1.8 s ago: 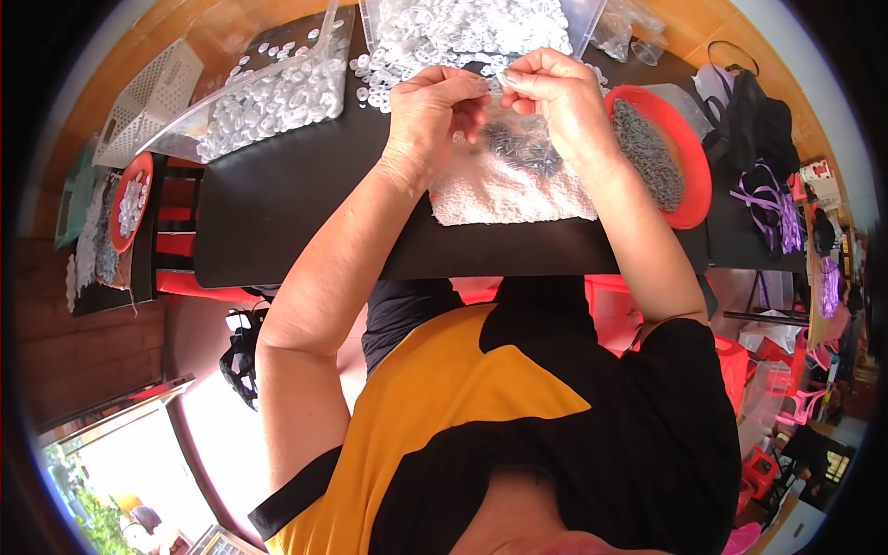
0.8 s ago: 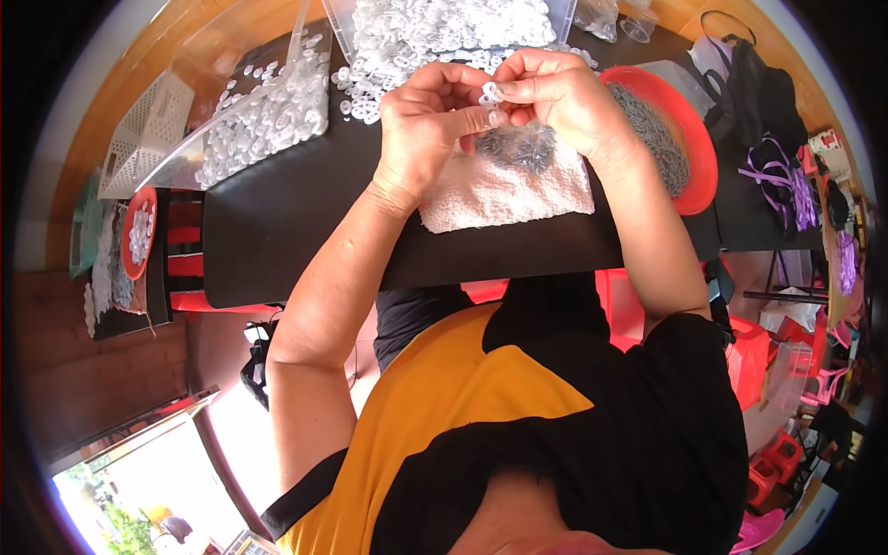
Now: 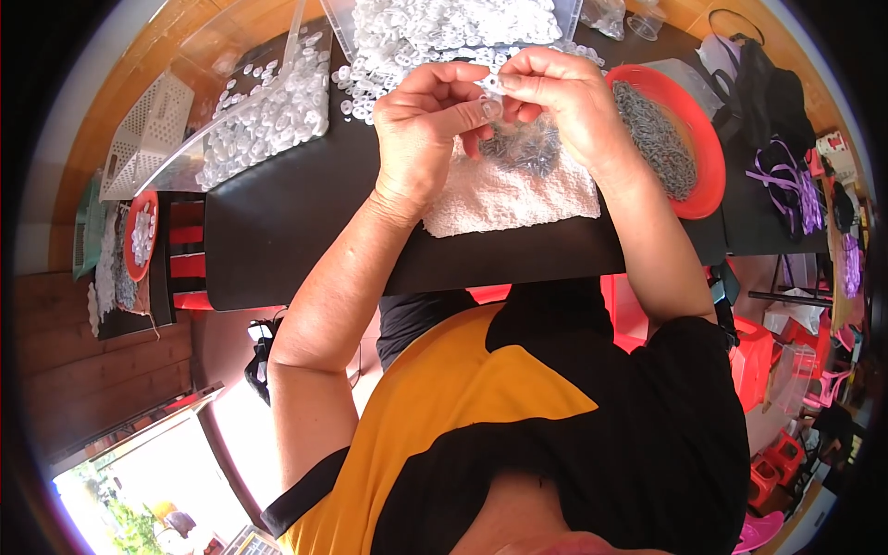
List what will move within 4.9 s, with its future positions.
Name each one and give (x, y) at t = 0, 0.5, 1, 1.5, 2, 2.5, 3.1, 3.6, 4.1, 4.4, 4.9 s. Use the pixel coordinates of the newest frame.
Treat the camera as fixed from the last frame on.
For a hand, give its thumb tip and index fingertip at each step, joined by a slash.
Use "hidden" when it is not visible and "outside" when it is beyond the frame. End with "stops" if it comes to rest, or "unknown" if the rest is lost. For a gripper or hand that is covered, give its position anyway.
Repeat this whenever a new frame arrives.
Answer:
small white plastic disc: (487, 92) (487, 92) (486, 96) (495, 112) (485, 115) (478, 112) hidden hidden hidden hidden hidden
small white plastic ring piece: (494, 83) (495, 76) (489, 91) (495, 102) (485, 111) (478, 110) hidden hidden hidden hidden hidden
left hand: (489, 103)/(483, 75) (484, 102)/(476, 74) (488, 107)/(478, 77) (520, 129)/(509, 92) (508, 126)/(496, 112) (504, 121)/(485, 113) (441, 72)/(434, 66) (400, 76)/(397, 70) (455, 83)/(459, 75) (465, 63)/(465, 61) (471, 63)/(466, 58)
right hand: (504, 78)/(499, 91) (510, 74)/(501, 82) (505, 82)/(500, 93) (512, 92)/(507, 110) (501, 100)/(497, 124) (501, 97)/(485, 116) (405, 1)/(401, 17) (383, 466)/(329, 451) (671, 453)/(602, 475) (615, 524)/outside (513, 100)/(509, 102)

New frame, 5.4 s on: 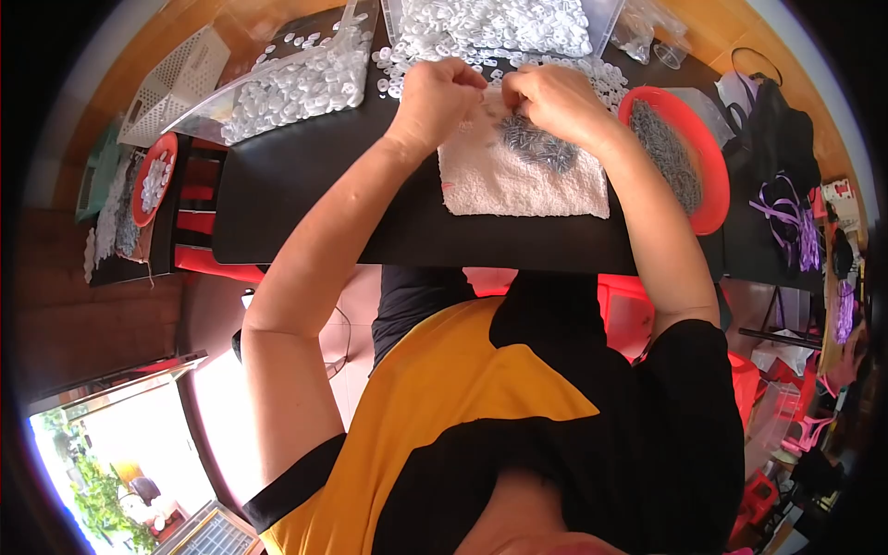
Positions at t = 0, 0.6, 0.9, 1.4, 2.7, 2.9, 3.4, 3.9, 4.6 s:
left hand: (478, 95)/(480, 87) (506, 102)/(509, 110) (490, 80)/(495, 90) (480, 130)/(475, 119) (507, 91)/(510, 88) (507, 91)/(510, 89) (499, 94)/(500, 88) (491, 74)/(503, 93) (504, 89)/(508, 99)
right hand: (528, 107)/(522, 103) (528, 103)/(528, 103) (519, 91)/(515, 82) (521, 97)/(523, 96) (525, 90)/(527, 89) (527, 95)/(527, 92) (520, 95)/(515, 88) (536, 85)/(531, 79) (527, 93)/(527, 89)

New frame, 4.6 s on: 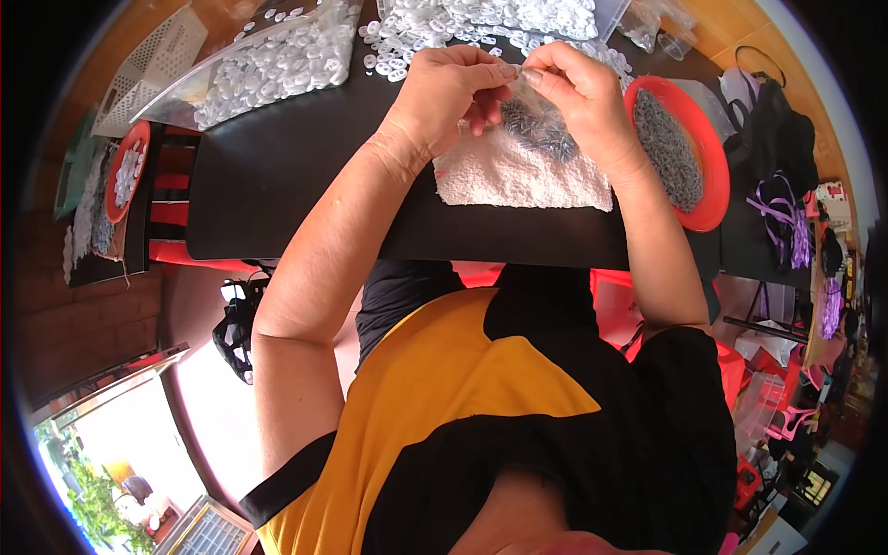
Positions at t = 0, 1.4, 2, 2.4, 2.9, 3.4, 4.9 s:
small white plastic disc: (518, 69) hidden hidden hidden (501, 62) (508, 68) (512, 73)
small white plastic ring piece: hidden (475, 46) (540, 80) (538, 70) (536, 55) (519, 61) (514, 66)
left hand: (507, 68)/(511, 80) (447, 47)/(456, 55) (450, 46)/(458, 53) (459, 51)/(465, 57) (488, 52)/(491, 57) (501, 63)/(499, 69) (508, 73)/(509, 74)
right hand: (532, 74)/(531, 70) (484, 48)/(477, 41) (554, 74)/(544, 70) (555, 76)/(563, 75) (540, 51)/(541, 58) (529, 60)/(522, 64) (524, 64)/(518, 66)

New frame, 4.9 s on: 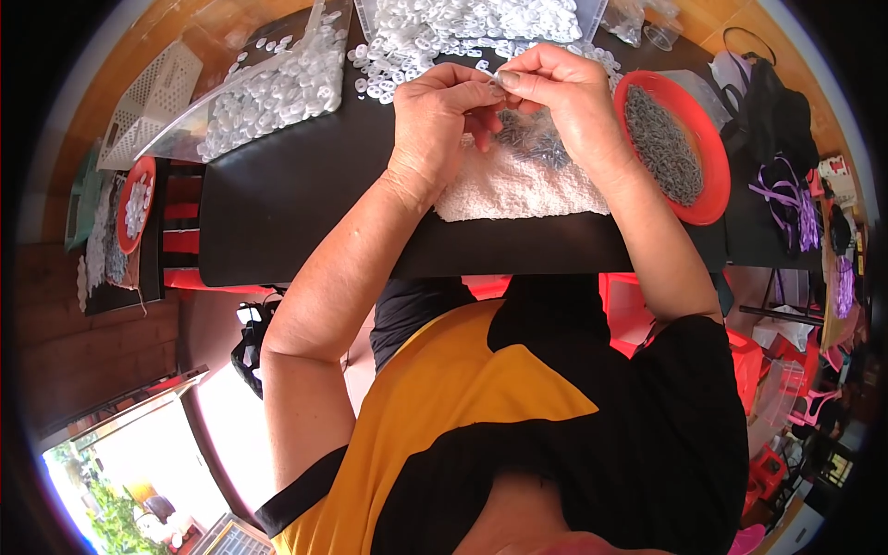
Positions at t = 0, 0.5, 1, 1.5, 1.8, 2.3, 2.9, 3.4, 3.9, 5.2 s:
small white plastic disc: (497, 85) (507, 95) (506, 101) (512, 105) (515, 104) (515, 104) (507, 106) (508, 99) (494, 76) (506, 80)
small white plastic ring piece: (498, 78) (516, 88) (511, 93) (516, 93) (516, 94) (514, 96) (508, 102) (509, 95) (502, 74) (515, 78)
left hand: (493, 86)/(494, 86) (526, 110)/(513, 80) (514, 107)/(510, 84) (528, 114)/(520, 86) (531, 117)/(516, 86) (534, 122)/(520, 87) (530, 121)/(513, 99) (532, 112)/(517, 79) (491, 82)/(492, 82) (502, 84)/(505, 95)
right hand: (508, 75)/(503, 77) (528, 80)/(518, 86) (522, 87)/(516, 96) (527, 86)/(528, 103) (529, 84)/(526, 107) (529, 88)/(525, 111) (524, 92)/(517, 118) (520, 87)/(515, 108) (511, 78)/(508, 88) (522, 79)/(520, 80)

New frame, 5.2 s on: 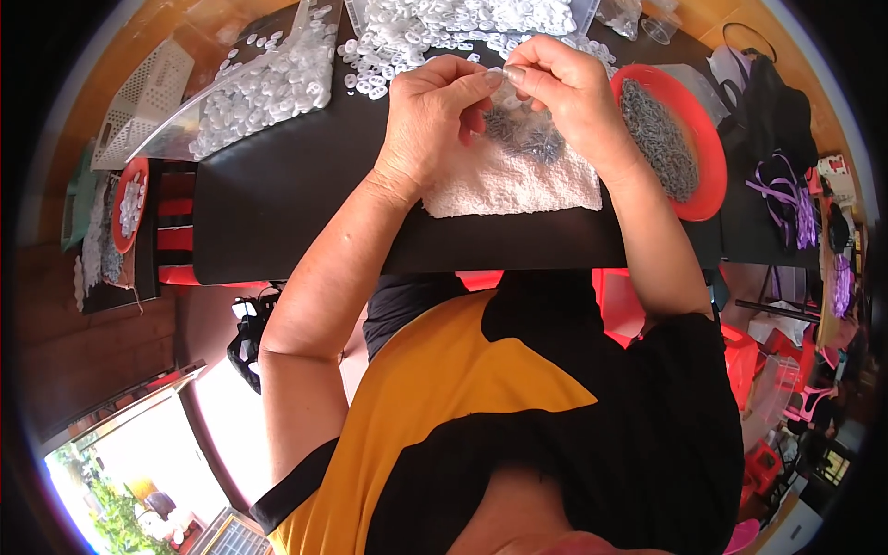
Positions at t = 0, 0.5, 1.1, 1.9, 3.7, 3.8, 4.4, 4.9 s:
small white plastic ring piece: hidden hidden (507, 62) (500, 62) (503, 76) (503, 77) (502, 79) (496, 87)
left hand: (492, 79)/(494, 89) (466, 73)/(466, 84) (481, 70)/(479, 79) (486, 72)/(486, 76) (510, 92)/(504, 71) (511, 93)/(504, 71) (512, 96)/(505, 71) (510, 96)/(496, 82)
right hand: (513, 72)/(510, 74) (529, 103)/(520, 99) (524, 60)/(509, 60) (516, 59)/(503, 66) (515, 72)/(511, 90) (515, 72)/(511, 91) (517, 69)/(512, 98) (512, 80)/(502, 105)

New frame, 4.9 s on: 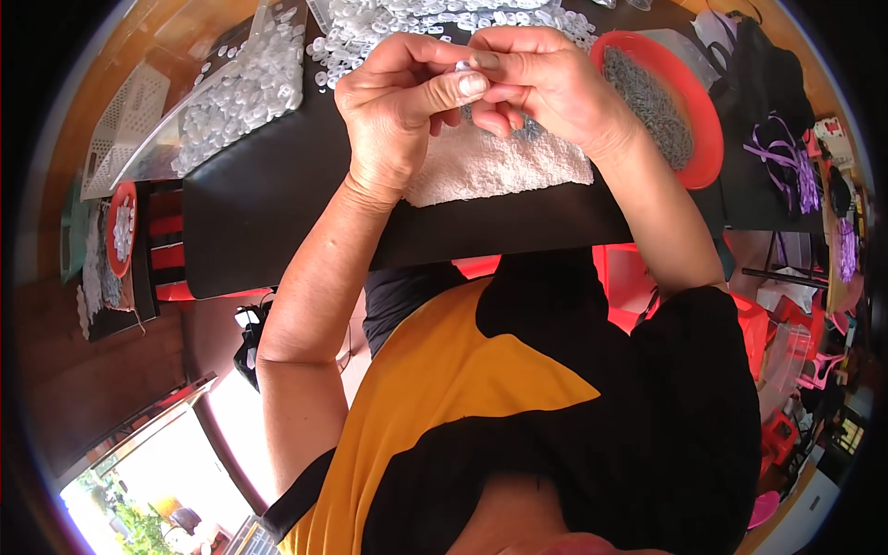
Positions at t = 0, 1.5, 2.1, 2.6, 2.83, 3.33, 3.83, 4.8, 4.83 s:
left hand: (478, 73)/(464, 61) (445, 72)/(445, 56) (429, 62)/(426, 53) (410, 47)/(409, 42) (412, 47)/(411, 45) (414, 47)/(414, 45) (415, 45)/(419, 40) (411, 41)/(426, 44) (411, 41)/(425, 46)
right hand: (480, 56)/(473, 84) outside outside (488, 21)/(483, 12) (510, 27)/(499, 26) (514, 25)/(499, 29) (510, 22)/(500, 26) (436, 40)/(446, 38) (435, 43)/(444, 41)

